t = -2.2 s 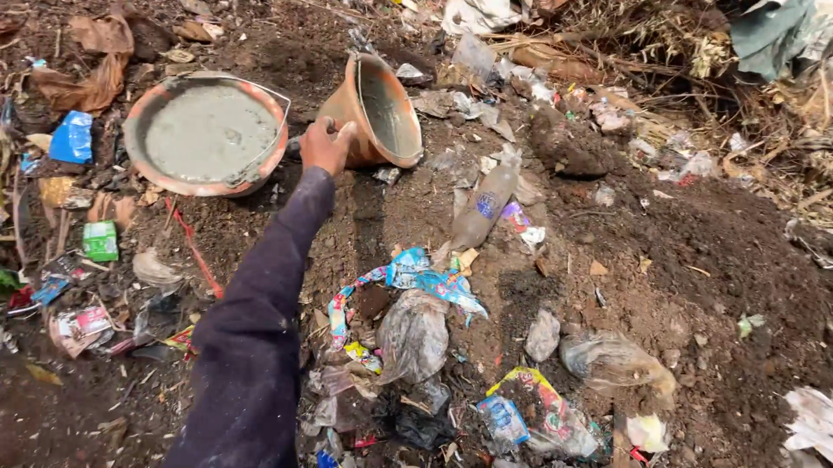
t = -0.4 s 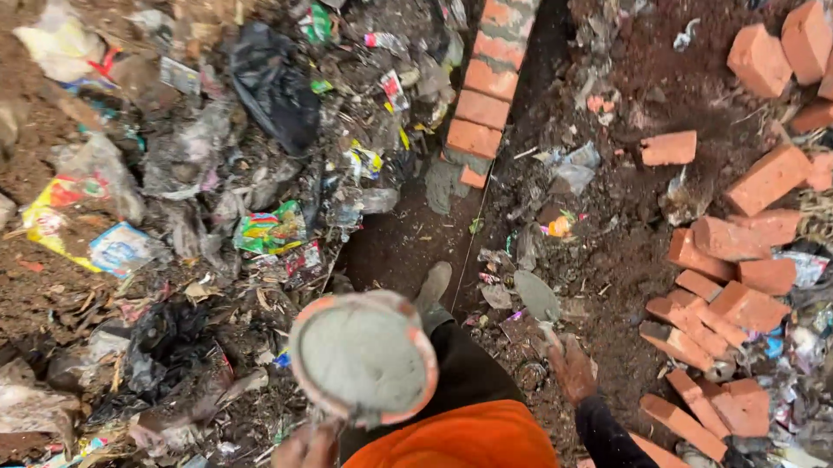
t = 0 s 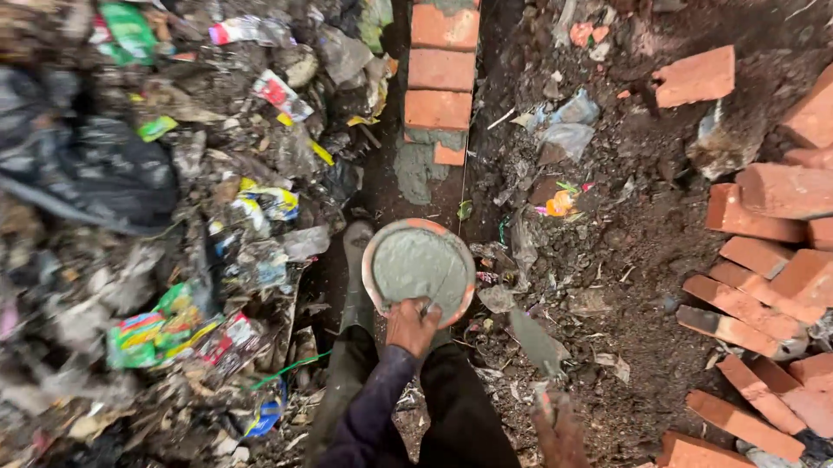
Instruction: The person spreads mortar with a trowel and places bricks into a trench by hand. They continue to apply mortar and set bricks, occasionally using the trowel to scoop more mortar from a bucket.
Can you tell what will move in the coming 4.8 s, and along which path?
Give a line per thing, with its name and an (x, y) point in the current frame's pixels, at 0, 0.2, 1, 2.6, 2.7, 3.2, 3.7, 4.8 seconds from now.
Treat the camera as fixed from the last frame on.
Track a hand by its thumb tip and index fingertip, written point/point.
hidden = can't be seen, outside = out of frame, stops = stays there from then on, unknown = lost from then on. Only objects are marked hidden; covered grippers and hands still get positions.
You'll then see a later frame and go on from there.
orange bucket of mortar: (418, 272) (414, 247) (411, 239) stops
masonry trowel: (538, 348) (494, 277) (451, 123) (441, 238) (446, 218) outside outside (479, 7)
left hand: (439, 311)/(427, 319) (430, 281)/(420, 279) (423, 160)/(428, 133) (420, 149)/(417, 145) (419, 108)/(413, 109) (400, 1)/(402, 25) outside/(412, 14) (418, 1)/(418, 15)
right hand: (540, 408)/(544, 399) (487, 323)/(496, 314) (447, 158)/(454, 156) (453, 274)/(445, 273) (468, 238)/(458, 244) (467, 19)/(473, 16) (456, 28)/(458, 17) (483, 40)/(490, 35)

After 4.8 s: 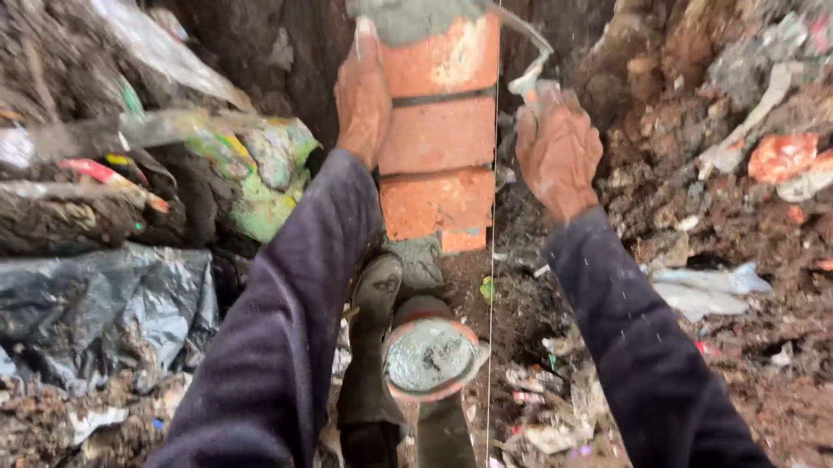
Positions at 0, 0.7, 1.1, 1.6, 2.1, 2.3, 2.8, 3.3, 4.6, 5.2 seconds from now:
masonry trowel: (518, 29) (427, 97) (435, 101) (438, 103) (497, 41) (473, 89) (506, 136) (482, 142) (487, 132) (427, 147)
left hand: (371, 35)/(375, 35) (337, 74)/(345, 65) (348, 84)/(361, 85) (350, 86)/(372, 102) (359, 118)/(376, 141) (360, 115)/(385, 147) (376, 119)/(383, 125) (369, 119)/(370, 123) (355, 111)/(357, 112) (360, 148)/(380, 159)
right hand: (530, 114)/(545, 95) (485, 139)/(476, 115) (492, 153)/(490, 128) (505, 155)/(501, 141) (514, 92)/(514, 76) (524, 160)/(527, 141) (512, 191)/(519, 173) (490, 207)/(489, 203) (491, 200)/(486, 192) (478, 190)/(478, 175)

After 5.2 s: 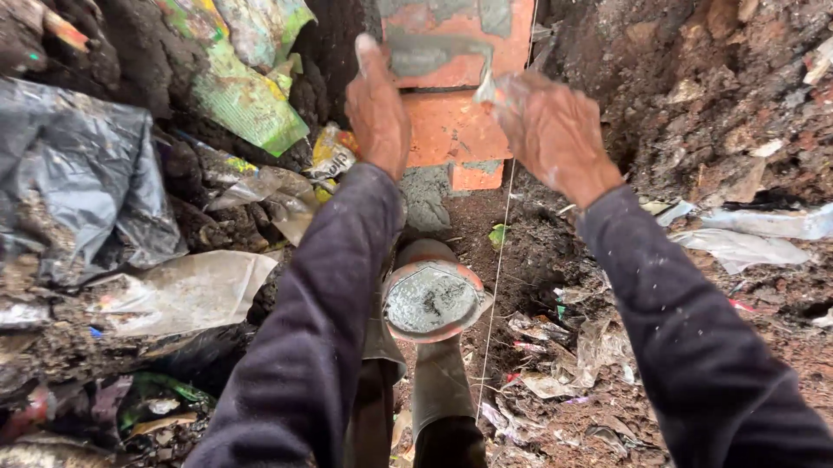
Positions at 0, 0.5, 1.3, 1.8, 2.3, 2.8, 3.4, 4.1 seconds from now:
masonry trowel: (442, 52) (443, 100) (444, 293) (509, 180) (508, 88) (517, 102) (439, 111) (449, 124)
left hand: (361, 45)/(385, 70) (363, 92)/(374, 97) (365, 85)/(386, 87) (358, 77)/(373, 61) (368, 85)/(375, 72) (376, 89)/(383, 82) (364, 82)/(375, 63) (374, 85)/(378, 72)
right hand: (500, 109)/(501, 92) (491, 163)/(490, 142) (447, 322)/(446, 317) (539, 260)/(535, 240) (533, 200)/(547, 162) (529, 197)/(526, 186) (458, 198)/(468, 165) (492, 198)/(496, 164)

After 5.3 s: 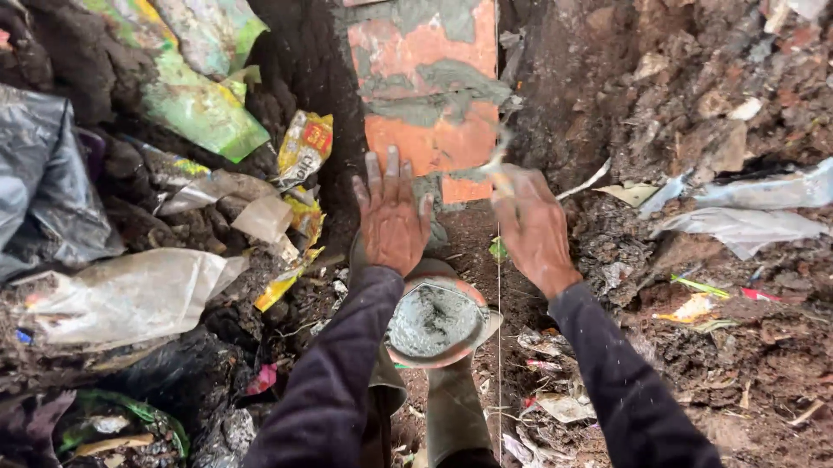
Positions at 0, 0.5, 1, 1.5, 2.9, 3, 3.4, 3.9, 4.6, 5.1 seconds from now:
orange bucket of mortar: (435, 321) (435, 321) (435, 321) (435, 321) (431, 317) (433, 323) (445, 349) (440, 330) (432, 340) (440, 339)
masonry trowel: (488, 130) (430, 111) (494, 96) (519, 104) (452, 331) (444, 327) (438, 364) (452, 385) (461, 287) (465, 349)
left hand: (428, 194)/(404, 156) (433, 204)/(413, 153) (432, 205)/(414, 152) (431, 209)/(414, 155) (395, 295)/(386, 292) (394, 306)/(386, 288) (402, 352)/(391, 336) (402, 373)/(408, 367) (395, 369)/(392, 371) (385, 380)/(380, 375)
right hand: (505, 190)/(504, 160) (458, 199)/(466, 179) (501, 174)/(486, 181) (485, 185)/(511, 160) (468, 364)/(469, 355) (452, 365)/(456, 360) (455, 398)/(453, 398) (480, 434)/(475, 427) (457, 338)/(466, 327) (483, 371)/(485, 358)

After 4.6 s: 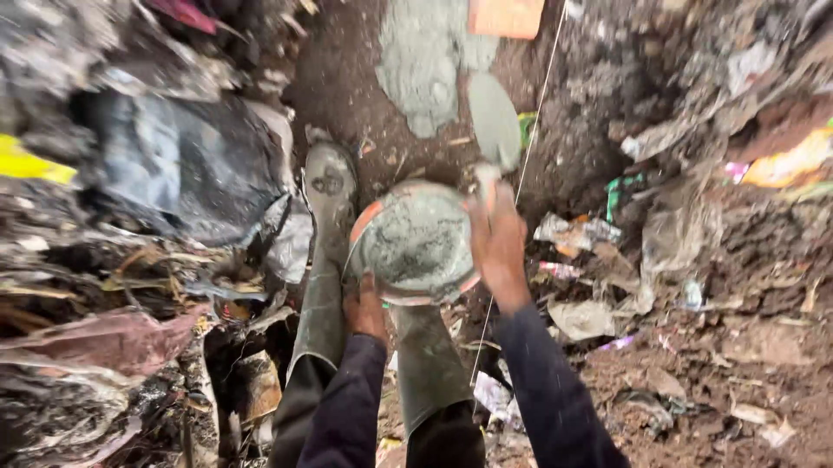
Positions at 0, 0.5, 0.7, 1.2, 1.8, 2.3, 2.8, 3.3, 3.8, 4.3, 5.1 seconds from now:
orange bucket of mortar: (416, 242) (436, 226) (446, 224) (440, 231) (431, 227) (448, 222) (459, 224) (435, 226) (453, 224) (432, 228) (418, 235)
masonry trowel: (493, 124) (466, 238) (459, 253) (457, 256) (504, 179) (452, 219) (479, 264) (507, 129) (461, 260) (465, 210) (421, 79)
left hand: (367, 267)/(359, 279) (359, 264)/(349, 269) (373, 264)/(367, 269) (365, 265)/(367, 268) (344, 258)/(352, 257) (382, 257)/(362, 249) (388, 248)/(397, 252) (372, 256)/(361, 254) (387, 251)/(375, 246) (356, 250)/(352, 252) (355, 249)/(331, 253)
right hand: (476, 197)/(487, 188) (489, 264)/(490, 254) (477, 282)/(483, 294) (495, 307)/(483, 306) (505, 253)/(505, 245) (475, 263)/(476, 241) (514, 312)/(503, 308) (496, 218)/(514, 202) (485, 282)/(486, 277) (510, 294)/(502, 292) (449, 121)/(453, 130)

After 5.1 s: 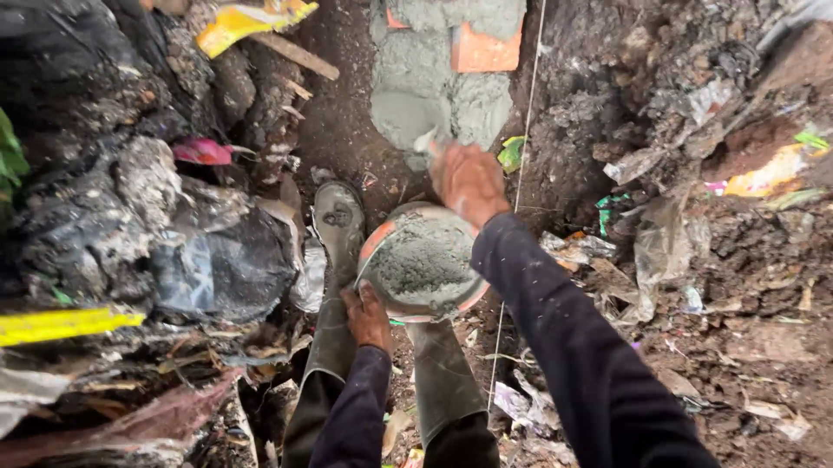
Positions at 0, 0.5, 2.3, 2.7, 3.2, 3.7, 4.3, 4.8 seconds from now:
masonry trowel: (409, 124) (428, 139) (438, 251) stops
broken red brick: hidden hidden hidden hidden (536, 231) (487, 122) (498, 107) (500, 107)
right hand: (437, 162)/(442, 168) (441, 183)/(442, 190) outside outside (552, 266)/(559, 224) (487, 156)/(503, 143) (480, 137)/(495, 144) (475, 158)/(494, 149)

